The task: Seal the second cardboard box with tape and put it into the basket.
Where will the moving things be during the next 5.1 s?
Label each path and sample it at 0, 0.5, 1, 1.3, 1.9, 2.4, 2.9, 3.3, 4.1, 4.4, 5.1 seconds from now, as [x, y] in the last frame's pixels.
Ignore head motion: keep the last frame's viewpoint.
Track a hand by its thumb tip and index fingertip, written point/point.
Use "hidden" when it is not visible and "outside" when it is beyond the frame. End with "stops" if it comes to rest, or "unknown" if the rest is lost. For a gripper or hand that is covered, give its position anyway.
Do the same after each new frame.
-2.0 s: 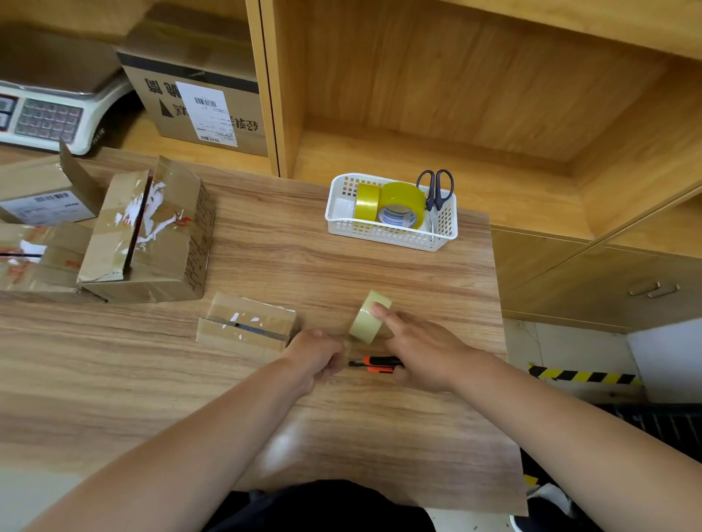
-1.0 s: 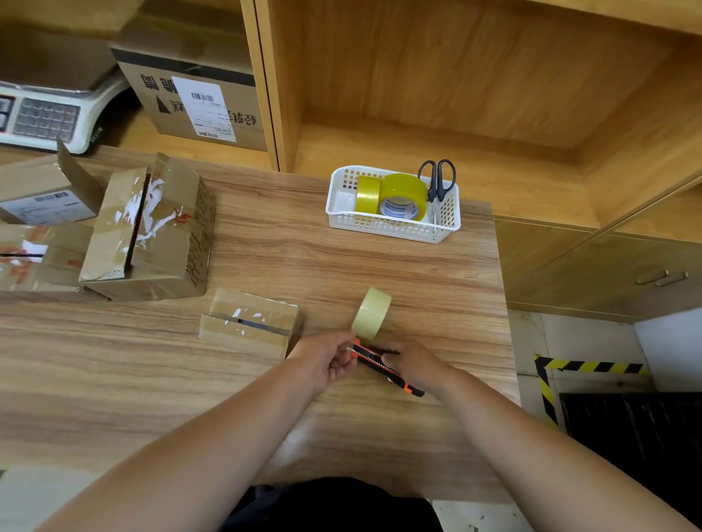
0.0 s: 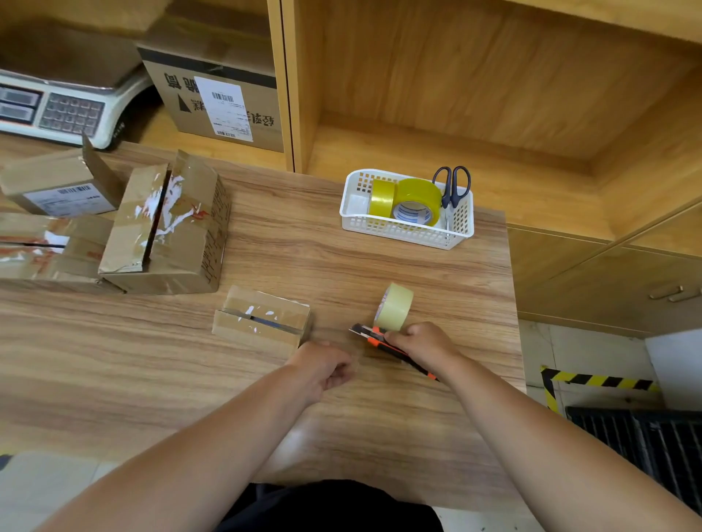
orange and black utility knife: [393, 350] [384, 358] [245, 368] stops
strip of clear tape: hidden [366, 306] [377, 285] [377, 280] [328, 268] [282, 266] [275, 248] [275, 268] [268, 276] [257, 292] [261, 325]
left hand: [351, 361]/[348, 352] [366, 315]/[365, 317] [377, 293]/[376, 292] [374, 284]/[370, 283] [325, 267]/[319, 267] [275, 253]/[268, 251] [267, 243]/[260, 250] [268, 251]/[259, 261] [249, 281]/[255, 279] [239, 290]/[247, 288] [244, 316]/[250, 276]
right hand: [385, 330]/[403, 352] [386, 352]/[395, 353] [400, 294]/[394, 294] [374, 284]/[372, 297] [321, 273]/[319, 279] [290, 261]/[294, 255] [300, 242]/[271, 255] [280, 260]/[282, 257] [276, 273]/[288, 260] [266, 286]/[268, 287] [291, 306]/[289, 308]

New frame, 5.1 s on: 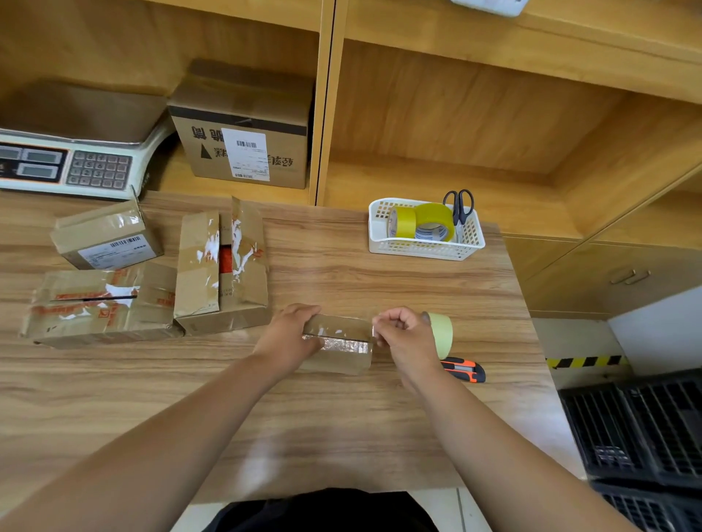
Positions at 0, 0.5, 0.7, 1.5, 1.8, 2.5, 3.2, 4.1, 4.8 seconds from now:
small cardboard box: [337, 343] [327, 340] [328, 342] [329, 338] [332, 337] [339, 334] [338, 336] [338, 336] [358, 299]
strip of clear tape: [344, 343] [328, 338] [329, 338] [329, 333] [333, 331] [333, 331] [332, 330] [332, 330] hidden
left hand: [322, 338]/[317, 303] [314, 340]/[316, 305] [311, 334]/[315, 303] [305, 329]/[313, 303] [305, 329]/[313, 301] [306, 326]/[313, 300] [310, 323]/[303, 296] [410, 354]/[400, 300] [344, 294]/[348, 296]
right hand: [373, 322]/[377, 324] [339, 333]/[345, 332] [340, 335]/[347, 334] [346, 332]/[350, 333] [341, 344]/[371, 316] [299, 372]/[315, 319] [375, 363]/[389, 336] [472, 363]/[467, 336] [402, 313]/[399, 300]

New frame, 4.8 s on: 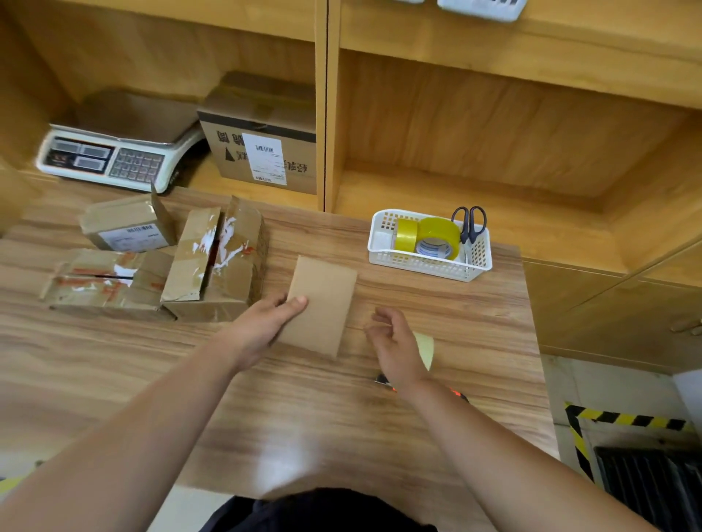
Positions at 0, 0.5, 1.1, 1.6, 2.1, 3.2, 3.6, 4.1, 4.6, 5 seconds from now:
small cardboard box: [318, 305] [324, 308] [321, 311] [321, 309] [330, 298] [315, 291] [325, 321] [323, 343] [329, 343] [319, 341]
left hand: [306, 298]/[313, 302] [299, 287]/[312, 299] [322, 318]/[317, 292] [319, 326]/[315, 275] [306, 273]/[311, 266] [315, 335]/[296, 283] [325, 341]/[313, 283] [318, 327]/[302, 293] [315, 325]/[301, 293] [381, 351]/[397, 328]
right hand: [368, 326]/[369, 312] [330, 301]/[331, 292] [323, 309]/[334, 291] [318, 301]/[328, 280] [339, 326]/[352, 271] [309, 347]/[357, 279] [332, 356]/[370, 326] [339, 332]/[348, 322] [352, 331]/[359, 317] [455, 359]/[445, 355]

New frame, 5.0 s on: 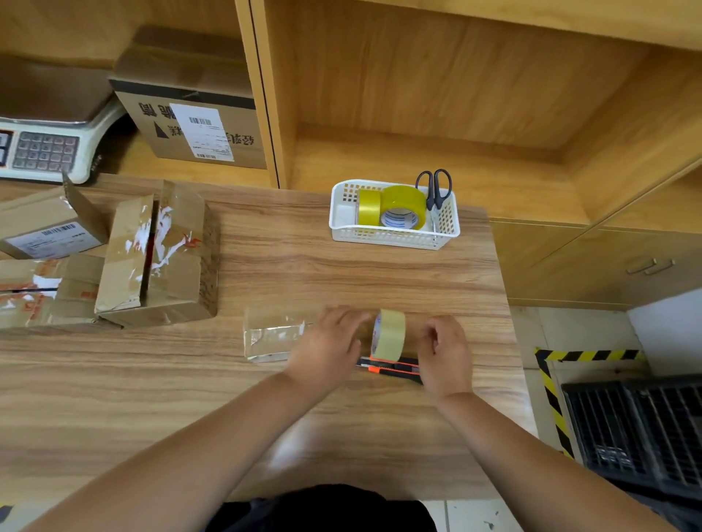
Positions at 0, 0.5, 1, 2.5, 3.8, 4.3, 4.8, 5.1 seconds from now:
pale yellow tape roll: [388, 335] [388, 335] [388, 335] [390, 287] [313, 297] [283, 312] [328, 320] [334, 317]
orange and black utility knife: [392, 369] [400, 367] [418, 368] [429, 351] [341, 393] stops
left hand: [350, 339]/[365, 312] [370, 364]/[370, 350] [385, 351]/[384, 355] [384, 319]/[382, 304] [278, 326]/[269, 302] [241, 320]/[233, 308] [225, 333]/[219, 320] [216, 337]/[214, 330]
right hand: [427, 336]/[417, 333] [403, 372]/[403, 348] [411, 378]/[403, 360] [426, 363]/[431, 347] [330, 309]/[319, 281] [288, 332]/[288, 306] [328, 331]/[330, 300] [334, 332]/[337, 308]

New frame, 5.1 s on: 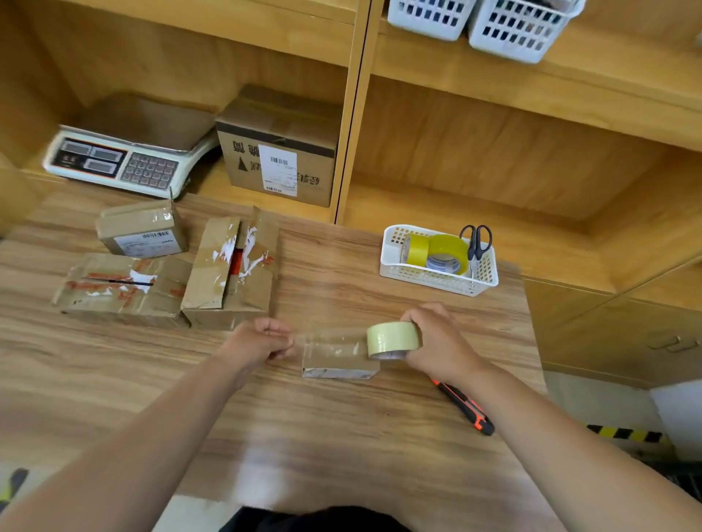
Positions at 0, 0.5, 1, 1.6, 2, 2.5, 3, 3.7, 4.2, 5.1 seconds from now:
pale yellow tape roll: [393, 340] [391, 341] [381, 337] [377, 337] [375, 336] [373, 335] [369, 334] [372, 331] [405, 337] [392, 349]
left hand: [289, 344]/[289, 336] [289, 333]/[291, 336] [285, 334]/[289, 336] [283, 335]/[287, 337] [281, 339]/[288, 340] [288, 342]/[299, 342] [294, 356]/[287, 341] [324, 306]/[326, 314] [325, 307]/[318, 298] [347, 321]/[332, 315]
right hand: [394, 353]/[400, 331] [382, 329]/[396, 333] [370, 324]/[388, 328] [366, 323]/[383, 328] [362, 323]/[380, 326] [361, 327]/[377, 328] [360, 331]/[372, 328] [357, 323]/[373, 326] [390, 323]/[417, 335] [382, 335]/[399, 345]

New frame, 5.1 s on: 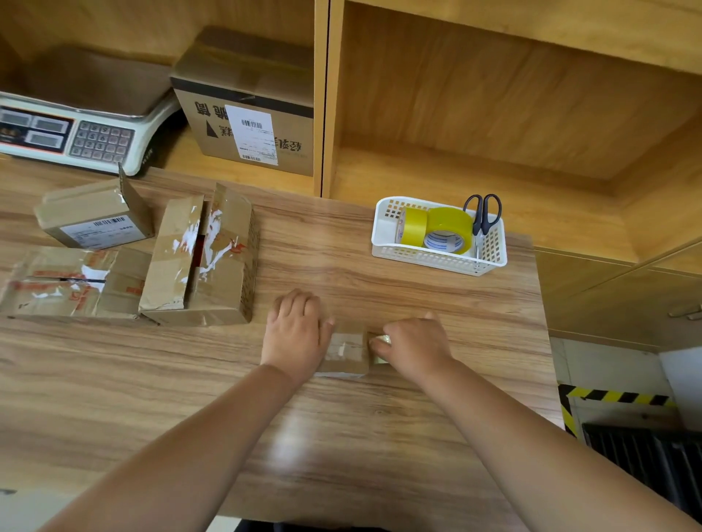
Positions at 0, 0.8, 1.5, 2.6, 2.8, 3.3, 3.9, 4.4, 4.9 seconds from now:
small cardboard box: [335, 352] [328, 353] [323, 355] [331, 375] [331, 372] [333, 361] [332, 362] [335, 366] [340, 369]
pale yellow tape roll: [383, 349] [386, 348] [386, 357] [330, 344] [342, 343] [392, 347] [388, 349] [385, 350] [381, 352]
left hand: [329, 319]/[313, 310] [284, 378]/[313, 334] [362, 372]/[361, 311] [318, 394]/[311, 318] [320, 388]/[310, 312] [318, 391]/[312, 313] [320, 390]/[312, 313] [339, 379]/[313, 300] [362, 372]/[357, 317]
right hand: [370, 333]/[391, 343] [375, 333]/[397, 349] [370, 341]/[387, 343] [333, 362]/[321, 329] [342, 362]/[338, 332] [378, 361]/[398, 332] [397, 354]/[393, 329] [389, 349]/[392, 327] [369, 360]/[380, 328]

